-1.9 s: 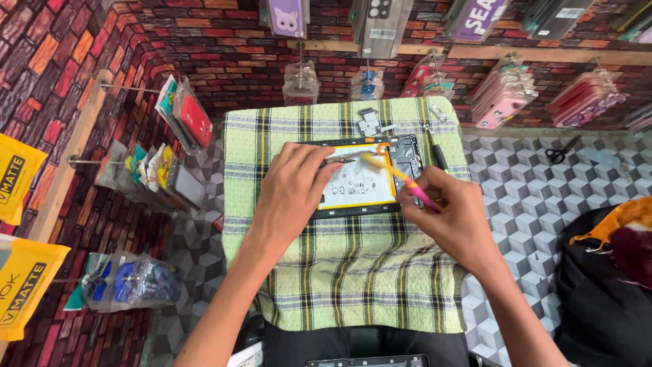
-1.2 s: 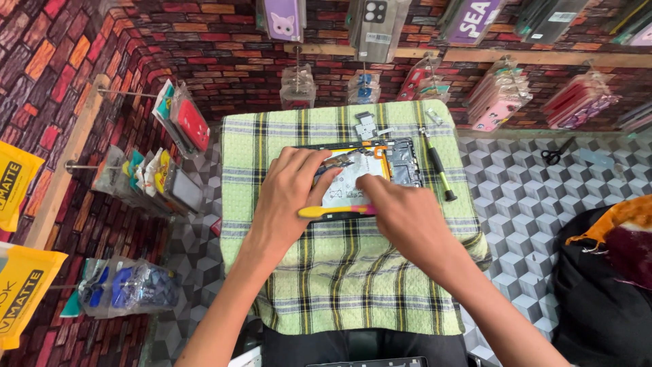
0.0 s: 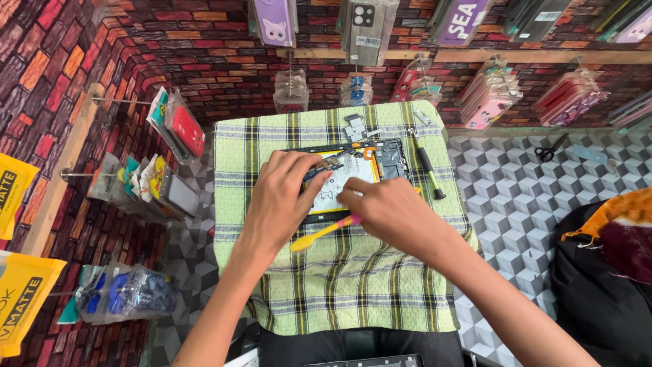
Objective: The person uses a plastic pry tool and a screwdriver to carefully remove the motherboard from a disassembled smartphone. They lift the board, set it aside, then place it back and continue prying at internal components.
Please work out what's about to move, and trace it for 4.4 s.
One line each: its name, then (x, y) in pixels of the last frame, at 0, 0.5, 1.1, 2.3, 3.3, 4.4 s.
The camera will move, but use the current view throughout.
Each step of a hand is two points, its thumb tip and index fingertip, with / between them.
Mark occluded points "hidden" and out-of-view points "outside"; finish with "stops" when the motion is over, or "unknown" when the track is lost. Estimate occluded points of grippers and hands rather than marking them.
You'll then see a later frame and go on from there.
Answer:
yellow and pink toothbrush: (351, 220) (359, 199) (351, 201) (350, 198) (410, 104) (386, 141)
blue circuit board: (326, 164) (325, 165) (325, 164) (322, 168) (309, 159) (277, 174)
left hand: (329, 176)/(318, 161) (320, 181)/(317, 160) (327, 174)/(316, 159) (331, 179)/(318, 164) (299, 158)/(296, 155) (306, 174)/(260, 131)
right hand: (354, 215)/(347, 200) (348, 207)/(362, 203) (349, 206)/(360, 202) (346, 208)/(353, 203) (400, 114)/(405, 110) (387, 200)/(388, 140)

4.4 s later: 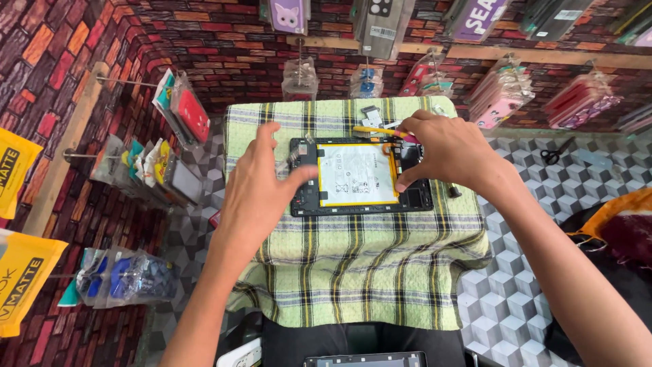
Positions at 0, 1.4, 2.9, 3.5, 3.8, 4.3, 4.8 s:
yellow and pink toothbrush: (401, 135) (472, 120) (481, 136) (463, 154) (453, 162) (442, 115) (445, 78)
blue circuit board: (290, 163) (274, 157) (262, 146) (259, 143) (242, 141) (327, 163) (336, 168)
opened black tablet with white battery: (361, 175) (368, 150) (340, 177) (346, 179) stops
small grey metal bracket with ribbon cable: (372, 117) (372, 117) (372, 117) (372, 117) (372, 117) (372, 117) (400, 88)
left hand: (320, 164)/(275, 118) (303, 146)/(299, 125) (284, 151)/(277, 150) (271, 147)/(265, 151) (260, 137)/(265, 136) (324, 175)/(327, 145) (322, 181)/(331, 152)
right hand: (400, 195)/(403, 134) (437, 142)/(445, 121) (461, 158)/(475, 141) (475, 174)/(469, 163) (468, 182)/(461, 169) (430, 135)/(435, 123) (429, 90)/(434, 90)

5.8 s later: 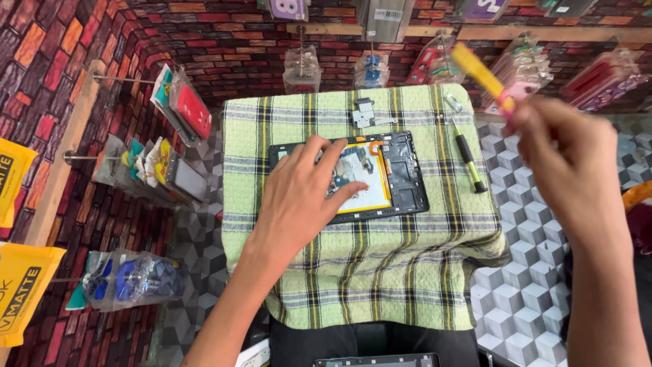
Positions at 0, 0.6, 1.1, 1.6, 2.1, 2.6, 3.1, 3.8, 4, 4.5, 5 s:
yellow and pink toothbrush: (505, 101) (455, 193) (457, 187) (427, 193) (423, 195) (424, 198) (421, 185) (430, 185) (407, 182) (416, 184) (451, 155)
blue circuit board: (340, 173) (344, 173) (342, 176) (340, 180) (343, 179) (344, 180) (340, 179) (342, 177) (339, 178) (341, 177) (335, 144)
left hand: (363, 188)/(339, 143) (358, 180)/(357, 140) (361, 188)/(351, 127) (358, 197)/(361, 143) (358, 197)/(363, 146) (356, 197)/(361, 150) (357, 198)/(362, 154) (361, 201)/(356, 140) (358, 201)/(350, 135) (360, 199)/(356, 132) (343, 193)/(369, 180)
right hand: (517, 118)/(503, 118) (465, 203)/(461, 189) (475, 197)/(471, 186) (444, 199)/(434, 188) (444, 205)/(433, 193) (446, 204)/(436, 193) (440, 194)/(434, 184) (448, 195)/(439, 183) (424, 193)/(415, 181) (434, 193)/(425, 183) (472, 174)/(464, 154)

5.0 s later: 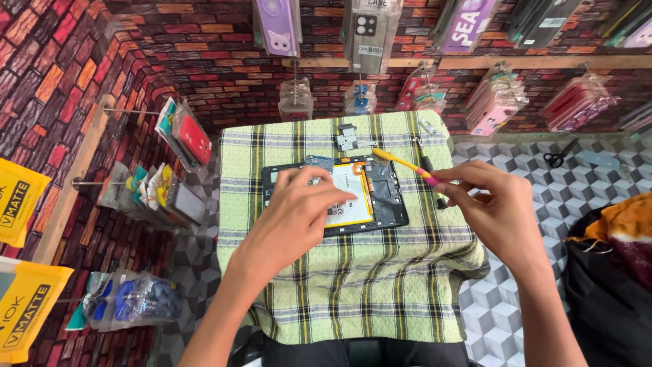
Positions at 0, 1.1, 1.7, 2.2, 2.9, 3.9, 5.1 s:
yellow and pink toothbrush: (424, 173) (371, 215) (379, 217) (383, 197) (364, 200) (407, 200) (395, 198)
blue circuit board: (321, 166) (333, 206) (337, 205) (339, 204) (347, 200) (341, 205) (331, 205)
left hand: (329, 210)/(352, 198) (306, 218)/(316, 195) (288, 215)/(309, 211) (314, 211)/(310, 214) (311, 222)/(321, 210) (335, 215)/(326, 202) (336, 220)/(326, 200)
right hand: (443, 190)/(435, 172) (393, 222)/(379, 214) (402, 222)/(391, 218) (404, 208)/(393, 204) (390, 212)/(372, 202) (428, 209)/(420, 201) (411, 208)/(406, 201)

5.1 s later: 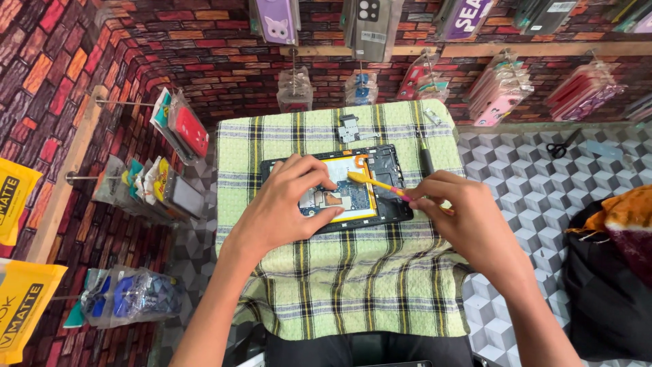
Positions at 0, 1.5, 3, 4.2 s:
yellow and pink toothbrush: (399, 192) (388, 216) (402, 214) (399, 207)
left hand: (338, 214)/(328, 194) (339, 212)/(326, 193) (340, 213)/(340, 185) (342, 211)/(338, 188)
right hand: (416, 202)/(410, 195) (404, 230)/(395, 217) (425, 220)/(415, 211) (411, 225)/(409, 215)

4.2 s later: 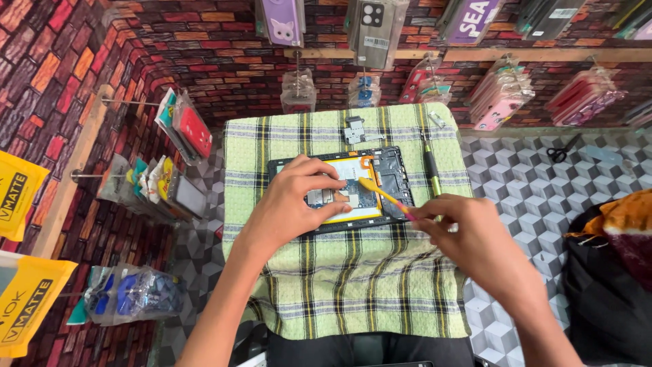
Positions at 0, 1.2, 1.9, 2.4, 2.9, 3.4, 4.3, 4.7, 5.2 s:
yellow and pink toothbrush: (403, 208) (407, 205) (404, 216) (397, 216) (400, 202) (407, 198) (384, 194) (369, 192) (407, 199)
left hand: (347, 211)/(343, 188) (347, 209)/(343, 188) (347, 209)/(343, 188) (347, 210)/(343, 188) (347, 209)/(341, 178) (348, 210)/(343, 184) (352, 212)/(345, 146) (352, 214)/(341, 136) (352, 212)/(338, 136)
right hand: (416, 226)/(414, 215) (423, 223)/(416, 212) (414, 229)/(412, 217) (414, 232)/(403, 217) (421, 212)/(412, 206) (427, 208)/(418, 200) (411, 210)/(391, 198) (398, 208)/(378, 194) (424, 209)/(418, 200)

